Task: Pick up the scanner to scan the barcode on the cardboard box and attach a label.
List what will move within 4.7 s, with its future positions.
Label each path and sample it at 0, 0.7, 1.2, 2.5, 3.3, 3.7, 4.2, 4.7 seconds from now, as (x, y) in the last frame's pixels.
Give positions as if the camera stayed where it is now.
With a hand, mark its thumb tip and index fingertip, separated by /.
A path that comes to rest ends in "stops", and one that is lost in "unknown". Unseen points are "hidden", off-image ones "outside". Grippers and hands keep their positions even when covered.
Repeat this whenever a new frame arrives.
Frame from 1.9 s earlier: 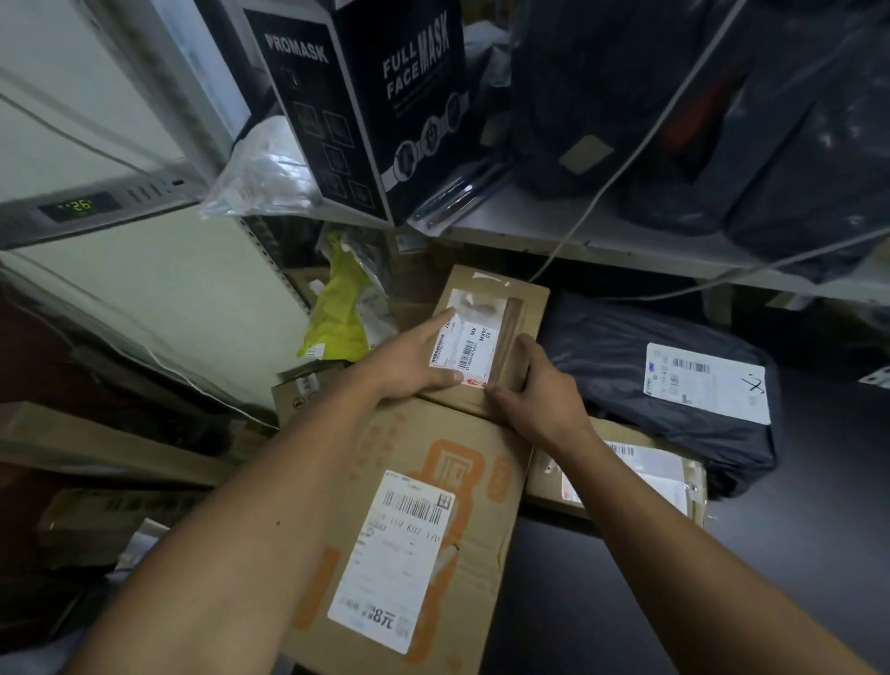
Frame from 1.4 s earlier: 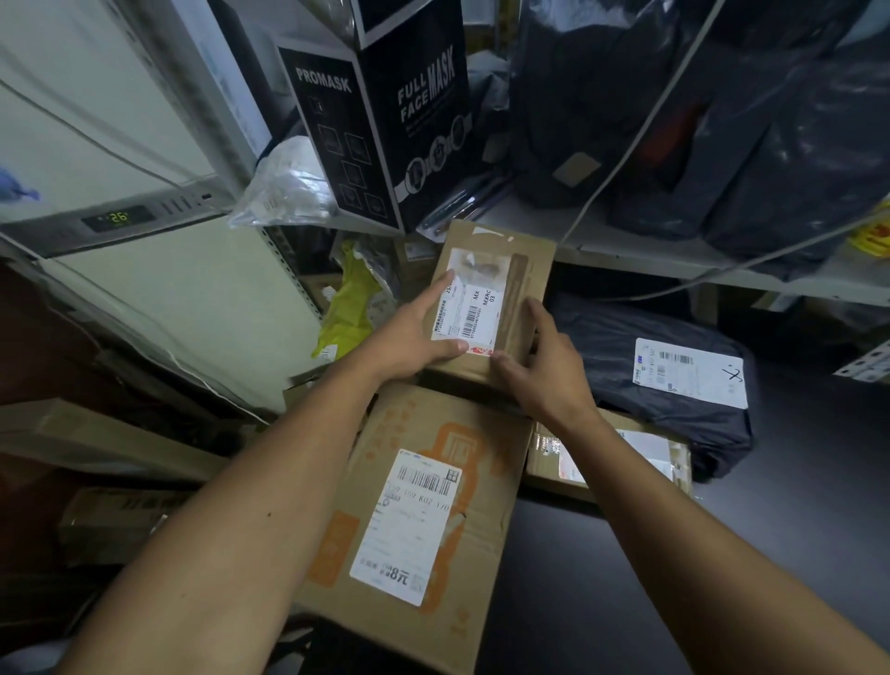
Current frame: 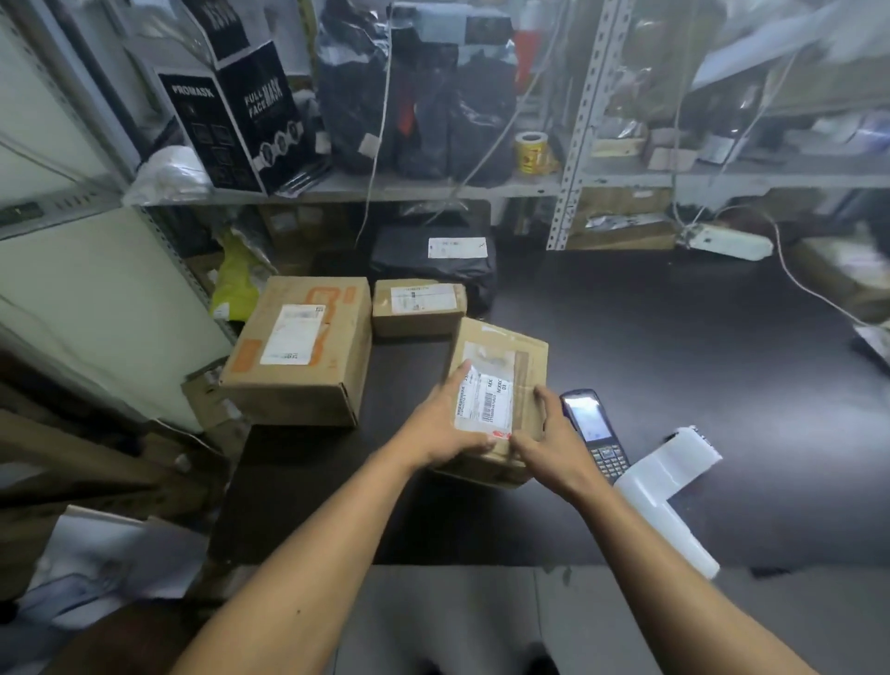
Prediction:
small cardboard box with taped shipping label: (492, 398) (513, 425) (516, 425) (487, 397) (475, 426) (462, 436) (425, 487) outside
handheld barcode scanner: (595, 434) (602, 422) (595, 428) (585, 429) (559, 458) stops
left hand: (498, 447)/(466, 363) (523, 467)/(476, 398) (524, 467)/(477, 399) (486, 444)/(472, 359) (479, 465)/(434, 395) (470, 482)/(422, 417) (472, 531)/(375, 480) outside
right hand: (510, 431)/(535, 381) (584, 434)/(602, 410) (589, 456)/(613, 427) (597, 462)/(592, 407) (550, 485)/(582, 458) (485, 449)/(502, 405) (455, 529)/(446, 452) outside

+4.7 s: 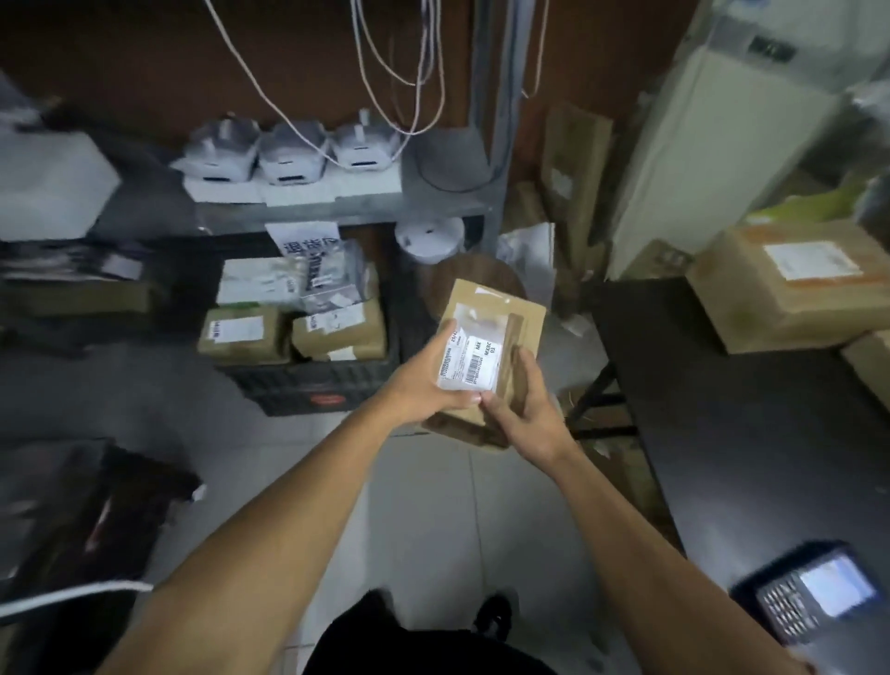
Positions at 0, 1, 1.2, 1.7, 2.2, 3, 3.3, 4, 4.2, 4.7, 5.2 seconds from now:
small cardboard box with taped shipping label: (483, 359) (208, 351) (193, 312) (184, 290) (202, 300) (276, 274) (370, 282) (693, 463) (747, 454) (781, 456) (789, 464)
left hand: (479, 402)/(453, 323) (173, 344)/(165, 315) (164, 314)/(140, 292) (162, 297)/(138, 284) (178, 306)/(165, 288) (240, 276)/(260, 240) (341, 266)/(360, 206) (688, 425)/(722, 401) (729, 427)/(793, 413) (763, 436)/(814, 424) (866, 495)/outside
right hand: (480, 391)/(521, 344) (219, 349)/(225, 311) (213, 297)/(239, 261) (187, 309)/(221, 279) (204, 318)/(228, 290) (287, 279)/(322, 277) (371, 315)/(402, 325) (641, 500)/(705, 541) (694, 479)/(788, 520) (750, 468)/(824, 488) (874, 561)/outside

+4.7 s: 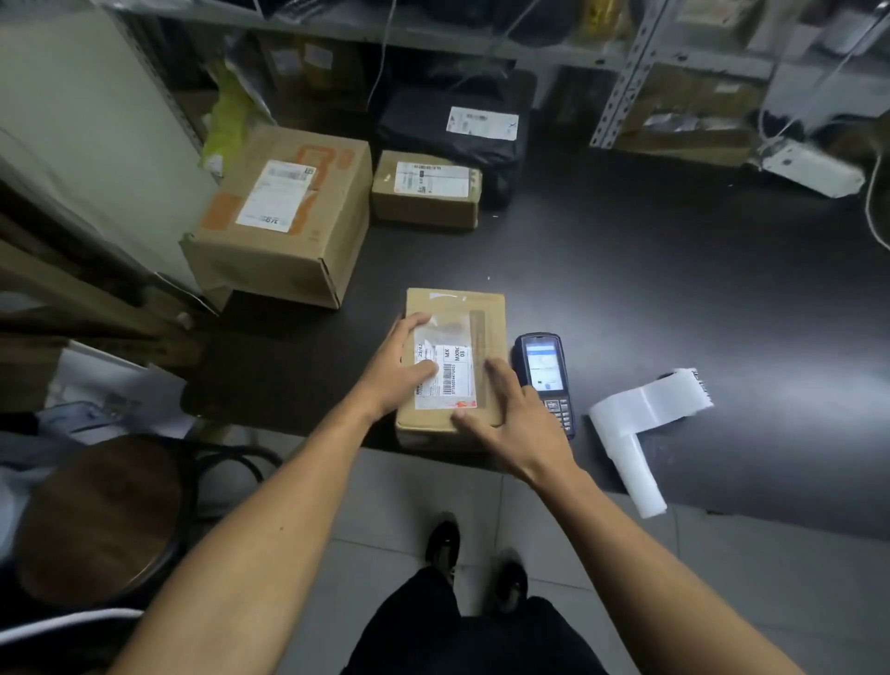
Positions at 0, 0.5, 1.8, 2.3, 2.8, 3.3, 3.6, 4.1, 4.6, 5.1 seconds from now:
small cardboard box with taped shipping label: (453, 365) (462, 362) (462, 362) (462, 362) (462, 362) (462, 362) (462, 362) (462, 362) (460, 362) (384, 433)
white label backing strip: (636, 422) (636, 422) (648, 434) (658, 430) (653, 423) stops
white return label sticker: hidden hidden (699, 404) (752, 383) (614, 346) (484, 376) (472, 389) (473, 409) (466, 407) (414, 479)
left hand: (433, 371)/(437, 321) (505, 338)/(499, 302) (686, 397)/(697, 359) (675, 399)/(676, 348) (613, 318)/(585, 307) (468, 367)/(447, 327) (462, 381)/(441, 335) (464, 391)/(445, 337) (440, 389)/(420, 339) (398, 498)/(344, 437)
right hand: (458, 409)/(489, 354) (551, 371)/(568, 342) (697, 400)/(698, 393) (775, 384)/(768, 389) (635, 348)/(636, 351) (508, 365)/(518, 340) (482, 375)/(495, 344) (482, 387)/(503, 348) (487, 392)/(507, 341) (416, 489)/(409, 392)

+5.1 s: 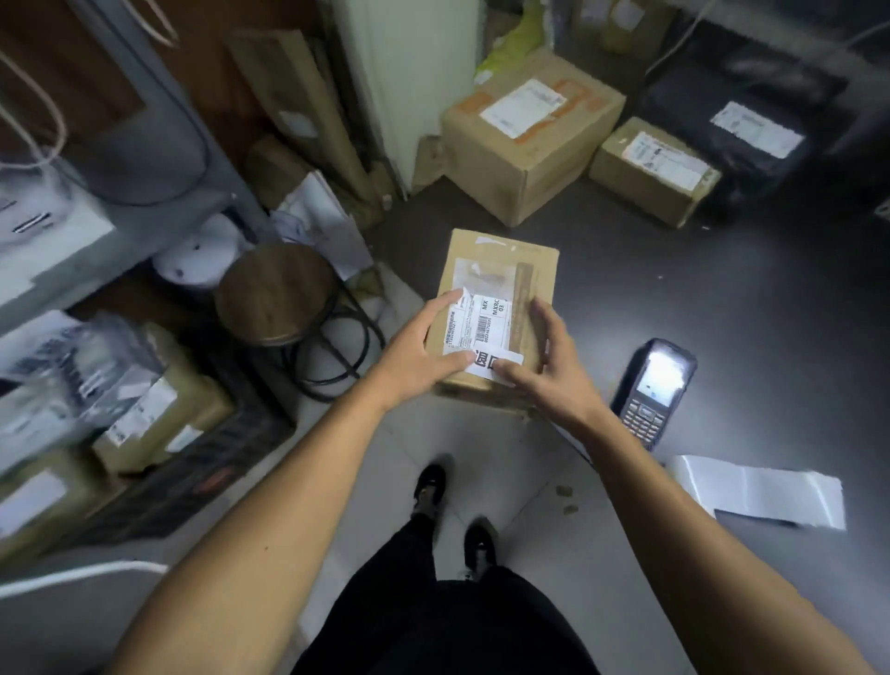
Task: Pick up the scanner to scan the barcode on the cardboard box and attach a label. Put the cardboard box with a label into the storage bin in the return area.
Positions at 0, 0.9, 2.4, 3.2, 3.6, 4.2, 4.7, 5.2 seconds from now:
small cardboard box with taped shipping label: (494, 315) outside outside outside outside outside outside hidden
white return label sticker: (494, 363) outside outside (1, 473) outside outside outside hidden
left hand: (477, 359)/(465, 298) outside outside outside outside outside (106, 440)/(116, 381) (394, 339)/(399, 278)
right hand: (493, 365)/(531, 300) outside outside outside outside outside (154, 448)/(202, 395) (441, 381)/(503, 339)

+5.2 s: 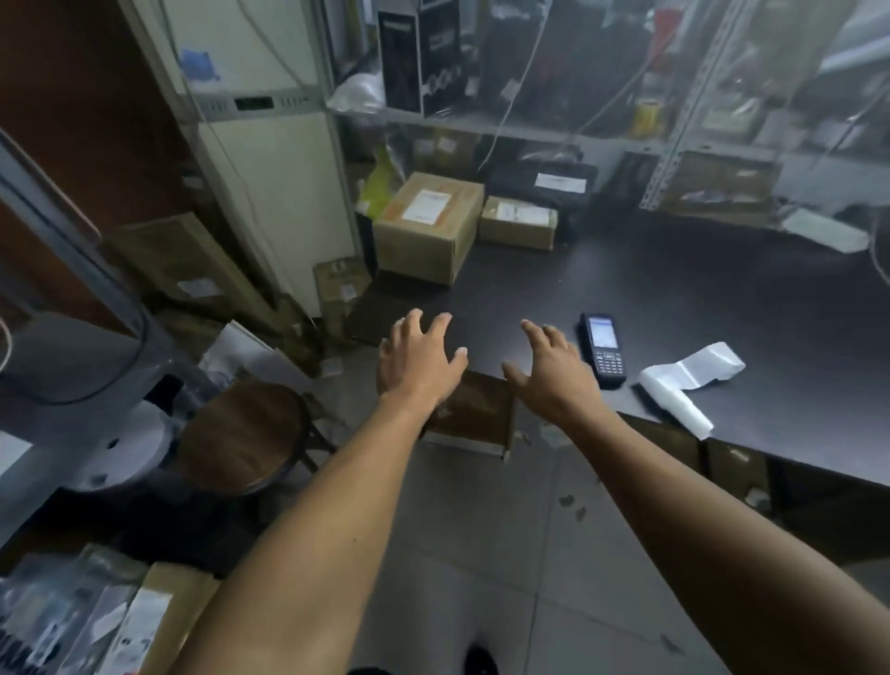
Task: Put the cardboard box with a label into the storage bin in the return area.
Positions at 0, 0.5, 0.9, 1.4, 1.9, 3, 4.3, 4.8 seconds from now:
large cardboard box with orange print: (428, 225) (428, 225) (428, 225) (431, 223) (449, 255) (527, 255) (543, 248) (542, 247)
handheld barcode scanner: (604, 348) (604, 348) (604, 348) (604, 348) (604, 348) (604, 348) (605, 327) (611, 329)
left hand: (462, 344)/(442, 308) (427, 255)/(412, 234) (402, 202)/(388, 184) (412, 219)/(388, 199) (446, 252)/(408, 223) (510, 255)/(523, 206) (540, 270)/(572, 224) (545, 269)/(572, 222)
right hand: (505, 360)/(526, 317) (479, 277)/(497, 246) (447, 218)/(467, 198) (433, 225)/(458, 207) (470, 261)/(485, 235) (541, 296)/(560, 284) (603, 311)/(602, 321) (612, 313)/(607, 324)

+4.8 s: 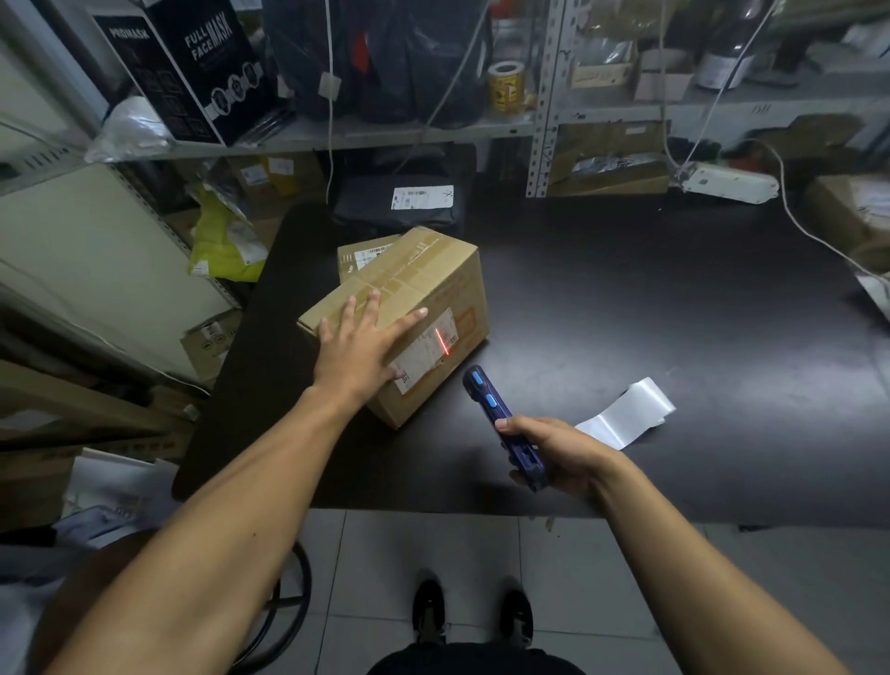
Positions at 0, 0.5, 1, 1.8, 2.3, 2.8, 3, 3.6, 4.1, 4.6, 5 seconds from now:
large cardboard box with orange print: (400, 323) (400, 331) (386, 358) (379, 363) stops
handheld barcode scanner: (505, 426) (519, 402) (507, 416) stops
white label backing strip: (626, 416) (626, 416) (626, 416) (626, 416) (613, 439) (593, 454) (593, 450) (595, 444) (602, 438) (607, 429) (618, 417)
white return label sticker: hidden hidden hidden hidden hidden (643, 401) (641, 400) (640, 399) (642, 392) (679, 359) (629, 359)
left hand: (403, 368)/(420, 298) (404, 367)/(398, 286) (373, 386)/(328, 335) (440, 352)/(432, 315) (634, 394)/(626, 370) (627, 402)/(621, 376) (614, 407)/(618, 371) (622, 390)/(620, 359) (635, 388)/(638, 356) (625, 388)/(611, 344) (611, 325)/(622, 327)
right hand: (495, 427)/(494, 436) (496, 418)/(522, 408) (488, 436)/(528, 422) (521, 406)/(553, 386) (667, 422)/(689, 401) (641, 433)/(634, 426) (645, 420)/(644, 410) (634, 396)/(637, 401) (649, 396)/(649, 396) (698, 360)/(694, 362) (645, 332)/(636, 321)

